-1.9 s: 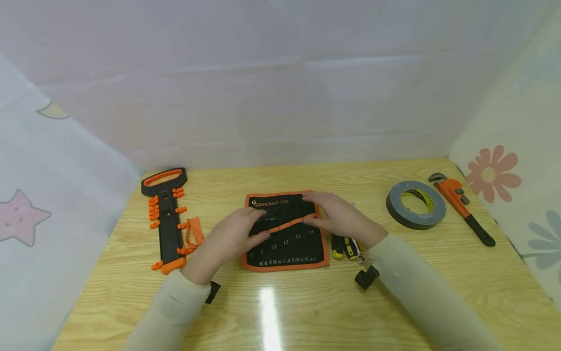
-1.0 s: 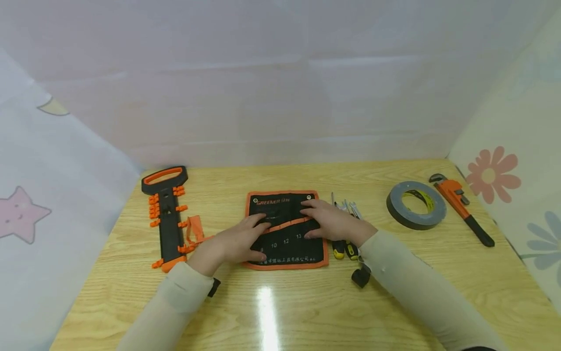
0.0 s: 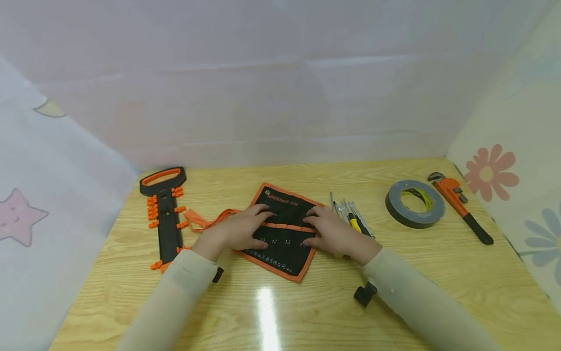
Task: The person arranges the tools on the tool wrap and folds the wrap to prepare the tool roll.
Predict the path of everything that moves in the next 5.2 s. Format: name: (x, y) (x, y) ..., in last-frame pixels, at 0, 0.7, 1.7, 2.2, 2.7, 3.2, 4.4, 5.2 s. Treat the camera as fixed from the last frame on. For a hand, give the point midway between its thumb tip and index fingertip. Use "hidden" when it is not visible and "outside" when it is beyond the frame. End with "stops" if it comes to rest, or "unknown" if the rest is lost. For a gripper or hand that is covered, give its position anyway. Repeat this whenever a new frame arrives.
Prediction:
left hand: (264, 228) (263, 246) (258, 236) (256, 231) (259, 239) stops
right hand: (296, 231) (293, 218) (298, 234) (300, 242) (291, 226) (291, 230) (297, 227) (326, 227)

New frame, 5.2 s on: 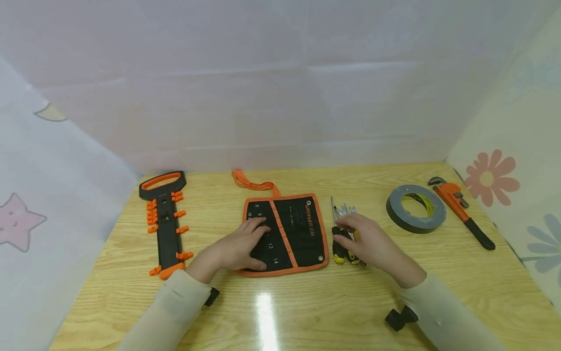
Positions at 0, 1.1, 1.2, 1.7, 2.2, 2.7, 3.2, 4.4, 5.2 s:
black and yellow screwdriver: (336, 233) (332, 233) (332, 233) (338, 228) (342, 223) (342, 227) (344, 235) (336, 247) (328, 252)
right hand: (327, 231) (326, 245) (326, 244) (335, 236) (342, 232) (345, 234) (349, 237) (340, 245) (327, 252)

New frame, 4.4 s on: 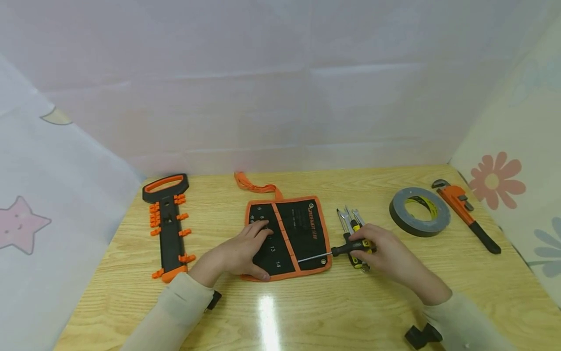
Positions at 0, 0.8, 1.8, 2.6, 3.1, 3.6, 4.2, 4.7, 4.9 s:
black and yellow screwdriver: (338, 251) (330, 255) (315, 258) (307, 260) stops
right hand: (343, 247) (330, 255) (314, 259) (308, 257) (304, 257) (301, 260) (300, 260) (323, 249) (337, 248)

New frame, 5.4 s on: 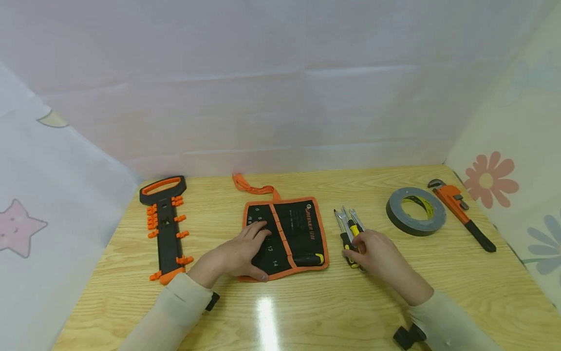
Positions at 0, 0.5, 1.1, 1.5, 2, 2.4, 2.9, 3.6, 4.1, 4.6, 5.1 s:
black and yellow screwdriver: (346, 241) (346, 240) (346, 235) (338, 232) (332, 235) (326, 242) (319, 240) (308, 242) (301, 244) stops
right hand: (341, 254) (342, 255) (345, 247) (340, 240) (337, 236) (329, 240) (323, 240) (310, 243) (303, 243) stops

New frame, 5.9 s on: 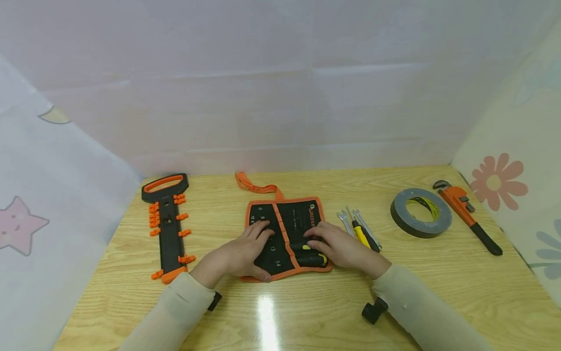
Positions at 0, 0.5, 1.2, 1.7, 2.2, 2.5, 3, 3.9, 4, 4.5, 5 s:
silver combination wrench: (349, 228) (349, 228) (349, 228) (349, 228) (349, 228) (349, 228) (349, 228) (358, 242) stops
right hand: (300, 241) (301, 243) (298, 241) (295, 240) (299, 239) (309, 237) (335, 235) (342, 236) stops

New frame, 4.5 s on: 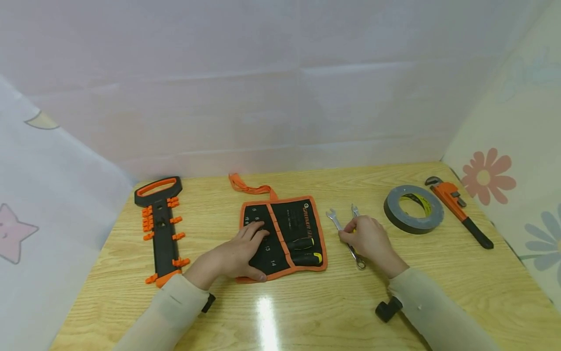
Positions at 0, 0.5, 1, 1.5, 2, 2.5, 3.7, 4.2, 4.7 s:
silver combination wrench: (346, 239) (347, 240) (345, 235) (338, 227) (333, 215) (324, 220) (306, 227) stops
right hand: (335, 236) (337, 236) (337, 231) (332, 220) (327, 214) (317, 223) (307, 232) stops

